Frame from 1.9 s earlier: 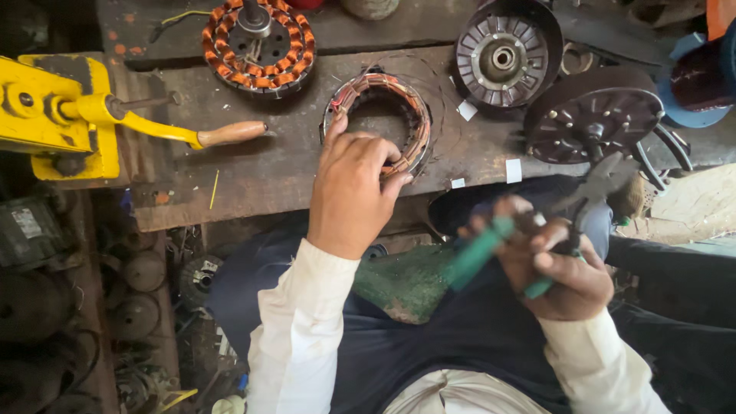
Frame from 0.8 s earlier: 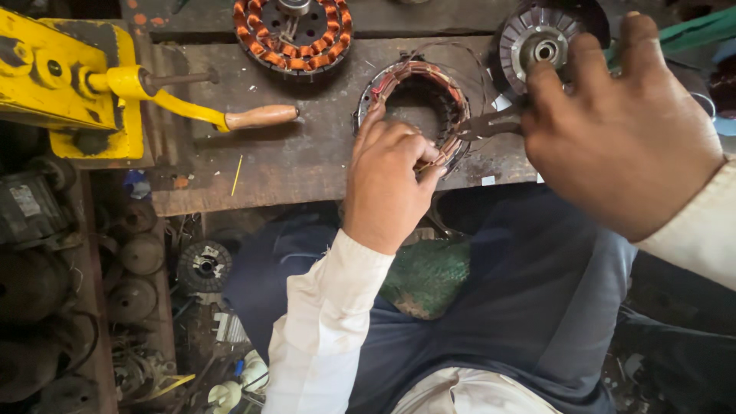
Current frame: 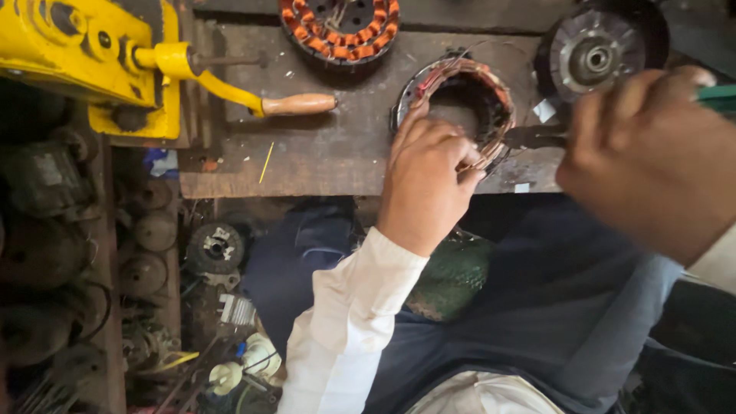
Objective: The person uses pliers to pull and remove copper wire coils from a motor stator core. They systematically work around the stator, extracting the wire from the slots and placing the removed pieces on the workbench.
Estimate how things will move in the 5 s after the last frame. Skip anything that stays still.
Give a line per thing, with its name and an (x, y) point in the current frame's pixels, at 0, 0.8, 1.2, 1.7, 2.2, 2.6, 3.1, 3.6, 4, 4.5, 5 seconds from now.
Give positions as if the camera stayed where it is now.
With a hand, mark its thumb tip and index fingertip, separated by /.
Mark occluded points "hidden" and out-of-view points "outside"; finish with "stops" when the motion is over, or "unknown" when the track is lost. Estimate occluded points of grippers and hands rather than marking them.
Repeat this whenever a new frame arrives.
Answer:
green-handled pliers: (598, 127) (618, 145) (643, 115) (621, 122) (590, 156) (596, 192) (644, 113) (613, 122) (582, 96) (653, 164) (620, 152)
right hand: (612, 166)/(632, 137) (646, 186)/(635, 153) (624, 152)/(641, 140) (621, 158)/(644, 115) (614, 198)/(618, 185) (604, 221)/(590, 183) (616, 148)/(623, 123) (613, 155)/(606, 133) (630, 104)/(620, 80) (626, 187)/(632, 165) (597, 189)/(616, 157)

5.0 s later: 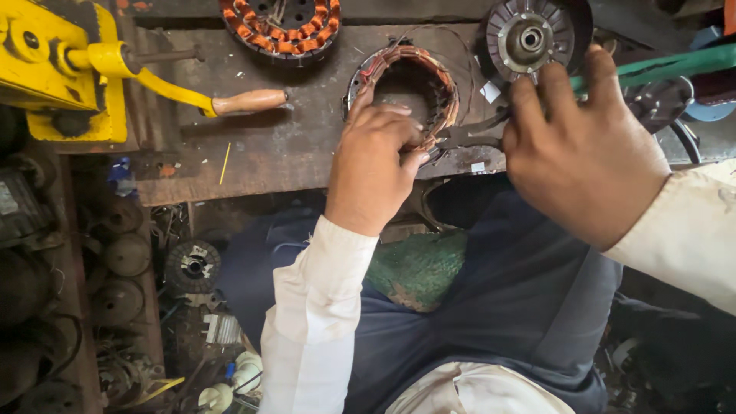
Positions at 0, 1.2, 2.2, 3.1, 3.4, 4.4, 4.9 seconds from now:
green-handled pliers: (541, 113) (504, 162) (485, 176) (507, 169) (526, 151) (526, 105) (527, 113)
left hand: (424, 155)/(416, 148) (413, 149)/(416, 134) (400, 127)/(406, 124) (416, 147)/(409, 130) (408, 157)/(402, 149) (418, 144)/(411, 130) (419, 146)/(415, 132)
right hand: (526, 150)/(539, 119) (512, 187)/(506, 185) (484, 192)/(469, 175) (497, 197)/(490, 159) (508, 175)/(505, 152) (516, 143)/(521, 123) (544, 140)/(529, 131)

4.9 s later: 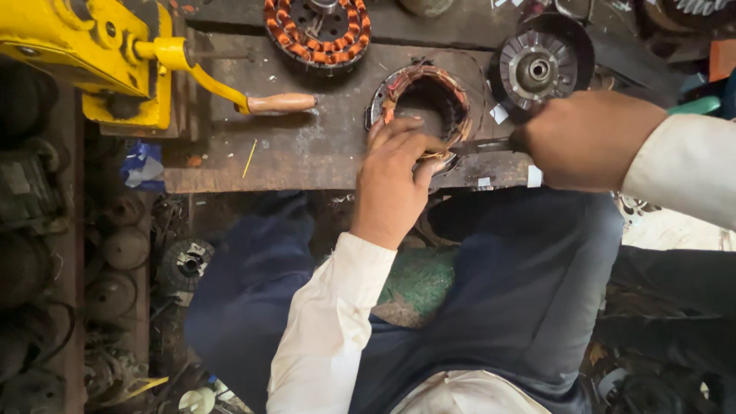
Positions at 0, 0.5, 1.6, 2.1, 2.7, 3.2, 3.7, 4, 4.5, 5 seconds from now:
green-handled pliers: (541, 138) (542, 133) (543, 159) (537, 161) (506, 182) (527, 187) (483, 188) (480, 167) (532, 181) (508, 208)
left hand: (441, 162)/(438, 148) (432, 157)/(428, 157) (435, 140)/(430, 142) (437, 145)/(430, 142) (443, 131)/(432, 135) (440, 132)/(434, 132) (441, 125)/(431, 127) (434, 140)/(428, 137) (429, 142)/(427, 135) (452, 157)/(442, 131)
right hand: (556, 164)/(541, 155) (553, 163)/(555, 154) (535, 176)/(535, 159) (529, 179)/(544, 171) (513, 207)/(510, 200) (515, 197)/(519, 190) (492, 214)/(481, 207) (497, 193)/(482, 186) (530, 208)/(522, 197) (513, 234)/(500, 204)

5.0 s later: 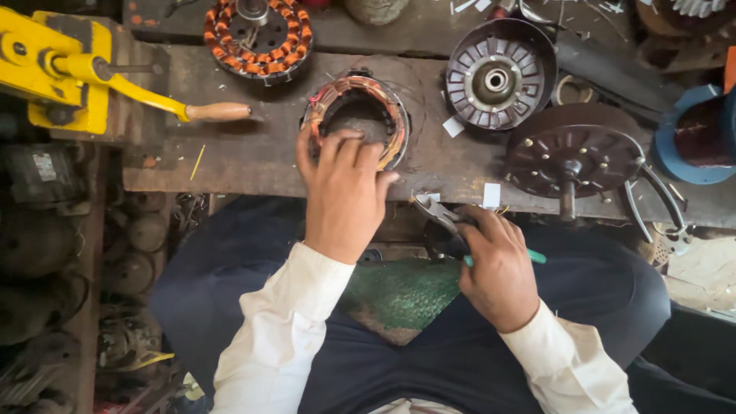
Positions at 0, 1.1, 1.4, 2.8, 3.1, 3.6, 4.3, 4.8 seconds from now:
green-handled pliers: (466, 232) (452, 231) (449, 230) (476, 230) (483, 228) (485, 219) (492, 201) (478, 201)
ring-shaped stator with copper coils: (357, 128) (379, 149) (375, 149) (384, 146) (385, 145) (387, 145) (385, 143) (383, 137)
left hand: (395, 175)/(380, 148) (353, 201)/(349, 178) (369, 192)/(368, 189) (376, 182)/(376, 182) stops
right hand: (470, 260)/(457, 227) (455, 252)/(452, 226) (455, 251)/(451, 227) (459, 242)/(465, 223) (460, 244)/(472, 229) (456, 240)/(482, 209) (472, 216)/(491, 212) (485, 227)/(484, 213)

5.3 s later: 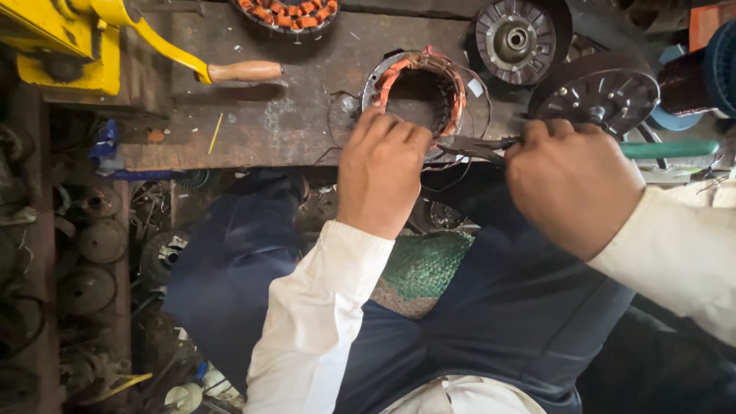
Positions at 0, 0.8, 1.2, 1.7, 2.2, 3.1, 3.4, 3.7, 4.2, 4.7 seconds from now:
green-handled pliers: (535, 152) (532, 149) (556, 165) (553, 153) (560, 103) (592, 107) (556, 120) (489, 188) (473, 191) (464, 189)
left hand: (415, 142)/(423, 140) (424, 146)/(421, 144) (419, 150)/(425, 145) (443, 150)/(442, 131) (435, 140)/(439, 124) (450, 186)/(449, 179) (459, 191)/(452, 187) (452, 194)/(451, 190) (453, 195)/(447, 188) (445, 193)/(440, 192)
right hand: (528, 173)/(542, 169) (555, 171)/(546, 163) (544, 192)/(532, 172) (573, 182)/(548, 154) (564, 139)/(536, 113) (588, 143)/(564, 115) (559, 159)/(548, 133) (503, 211)/(484, 193) (491, 223)/(467, 221) (481, 221)/(467, 222)

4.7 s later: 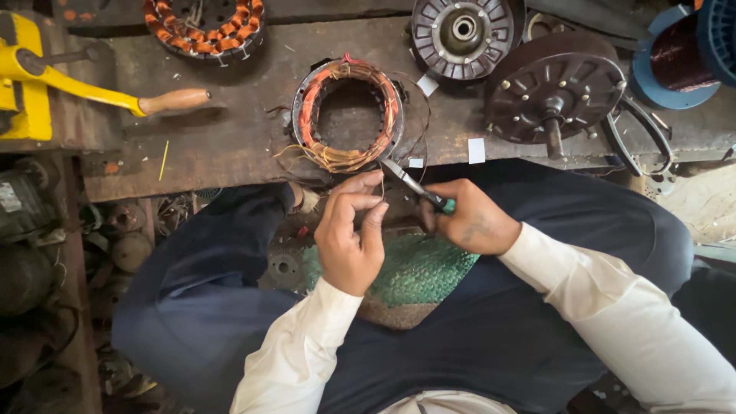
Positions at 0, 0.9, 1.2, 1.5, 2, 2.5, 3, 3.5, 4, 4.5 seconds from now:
green-handled pliers: (422, 191) (424, 190) (443, 217) (424, 260) (425, 246) (426, 247) (427, 249) (428, 249) (459, 236) (476, 171)
left hand: (381, 202)/(373, 201) (383, 211)/(379, 208) (336, 231)/(348, 225) (376, 174)/(359, 135) (381, 157)/(360, 153) (376, 150)/(375, 129) (376, 160)/(371, 152) (380, 148)/(374, 146) (387, 190)/(386, 189) (412, 177)/(402, 175)
right hand: (443, 224)/(427, 226) (444, 219)/(424, 215) (457, 241)/(433, 221) (428, 286)/(426, 277) (412, 285)/(412, 270) (415, 279)/(413, 265) (419, 277)/(417, 264) (421, 279)/(422, 270) (451, 262)/(456, 259) (487, 194)/(483, 179)

